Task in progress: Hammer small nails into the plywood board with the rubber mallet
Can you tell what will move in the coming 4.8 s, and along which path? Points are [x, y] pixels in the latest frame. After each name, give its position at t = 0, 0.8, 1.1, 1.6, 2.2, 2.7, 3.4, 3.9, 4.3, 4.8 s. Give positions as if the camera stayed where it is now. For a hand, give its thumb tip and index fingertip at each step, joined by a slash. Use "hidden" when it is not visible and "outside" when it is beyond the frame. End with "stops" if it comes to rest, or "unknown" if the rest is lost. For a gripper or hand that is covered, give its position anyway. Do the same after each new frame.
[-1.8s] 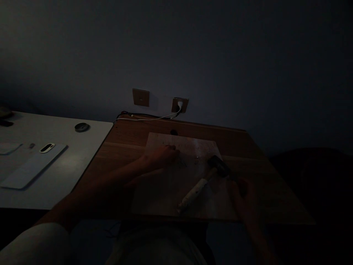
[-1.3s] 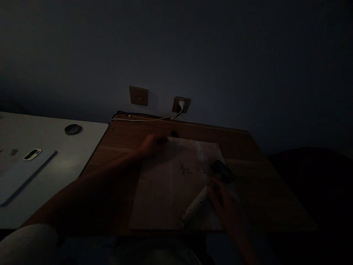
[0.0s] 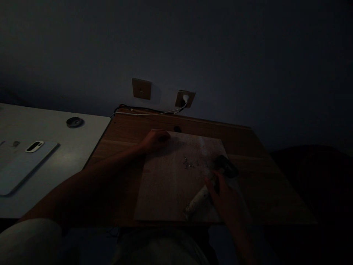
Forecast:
rubber mallet with black head and white handle: [211, 184] [211, 184] [211, 184] [211, 184] [228, 189] [234, 183] [228, 158] [228, 154] [230, 155] [230, 152]
left hand: [166, 141]/[169, 140] [166, 141]/[169, 140] [167, 142]/[169, 140] [167, 142]/[169, 139] [175, 141]/[178, 141] [211, 145]/[214, 145] [205, 134]/[209, 133] [206, 135]/[211, 135] [206, 137]/[212, 137] [207, 137]/[212, 134]
right hand: [208, 178]/[211, 173] [208, 177]/[210, 172] [208, 177]/[210, 172] [208, 177]/[210, 172] [224, 176]/[223, 172] [232, 168]/[223, 172] [221, 142]/[217, 149] [218, 141]/[220, 149] [220, 142]/[219, 147] [224, 142]/[222, 149]

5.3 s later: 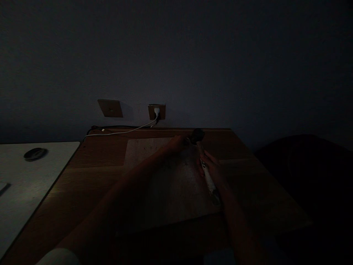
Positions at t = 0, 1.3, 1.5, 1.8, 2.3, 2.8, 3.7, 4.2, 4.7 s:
left hand: [188, 147]/[192, 138] [187, 146]/[191, 140] [187, 146]/[191, 140] [188, 145]/[191, 137] [188, 146]/[192, 137] [185, 158]/[190, 157] [180, 145]/[185, 143] stops

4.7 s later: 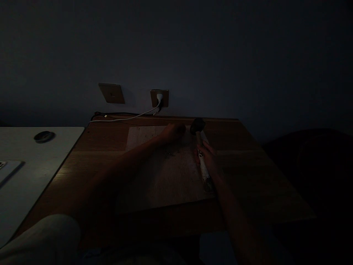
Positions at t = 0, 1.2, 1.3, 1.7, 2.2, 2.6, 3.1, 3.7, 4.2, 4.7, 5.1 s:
left hand: [180, 133]/[184, 132] [180, 133]/[186, 128] [180, 134]/[186, 128] [181, 133]/[186, 127] [181, 134]/[187, 127] [181, 133]/[186, 126] [181, 134]/[187, 126] [181, 134]/[187, 125] [181, 134]/[187, 126] [180, 134]/[187, 126] [178, 133]/[183, 129]

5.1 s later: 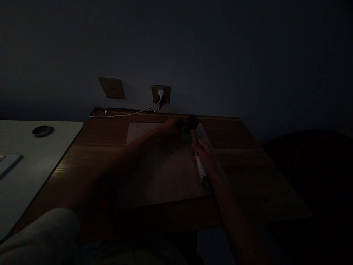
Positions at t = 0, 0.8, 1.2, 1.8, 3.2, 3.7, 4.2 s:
rubber mallet with black head and white handle: [196, 150] [197, 151] [197, 151] [197, 151] [189, 150] stops
left hand: [179, 130]/[184, 126] [177, 135]/[182, 136] [175, 129]/[179, 130] [174, 129]/[178, 131] [175, 132]/[181, 121] stops
right hand: [191, 142]/[192, 148] [191, 142]/[192, 148] [191, 142]/[192, 148] [191, 142]/[192, 148] [183, 142]/[184, 147] stops

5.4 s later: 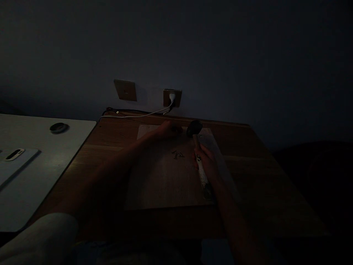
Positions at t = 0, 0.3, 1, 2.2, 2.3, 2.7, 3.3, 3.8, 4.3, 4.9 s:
rubber mallet with black head and white handle: [199, 156] [198, 157] [192, 153] stops
left hand: [176, 134]/[182, 133] [176, 135]/[181, 134] [176, 135]/[183, 129] [179, 135]/[184, 125] [179, 135]/[183, 125] [179, 135]/[184, 126] [171, 155]/[175, 150] [168, 134]/[171, 136] [168, 137]/[172, 138] [163, 138]/[170, 135]
right hand: [193, 148]/[193, 151] [193, 148]/[194, 153] [187, 145]/[188, 150] stops

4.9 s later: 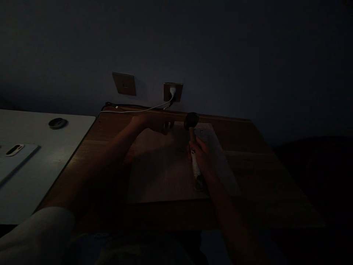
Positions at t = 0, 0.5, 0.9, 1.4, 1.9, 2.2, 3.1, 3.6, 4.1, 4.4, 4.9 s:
rubber mallet with black head and white handle: [194, 149] [193, 149] [193, 150] [193, 150] [192, 151] [193, 150] [186, 152] [186, 152] [195, 148] stops
left hand: [164, 133]/[170, 131] [163, 130]/[165, 130] [168, 128]/[174, 128] [172, 128]/[176, 130] [173, 131]/[175, 131] [172, 130]/[176, 127] [173, 130]/[177, 123] [173, 130]/[177, 123] [176, 144]/[180, 140] [181, 151]/[182, 152] [166, 126]/[170, 127]
right hand: [188, 140]/[189, 144] [188, 140]/[189, 144] [188, 140]/[189, 144] [188, 140]/[188, 144] [187, 141]/[188, 145] [187, 140]/[187, 145] [180, 142]/[181, 147] [180, 142]/[181, 147] [191, 138]/[192, 142] stops

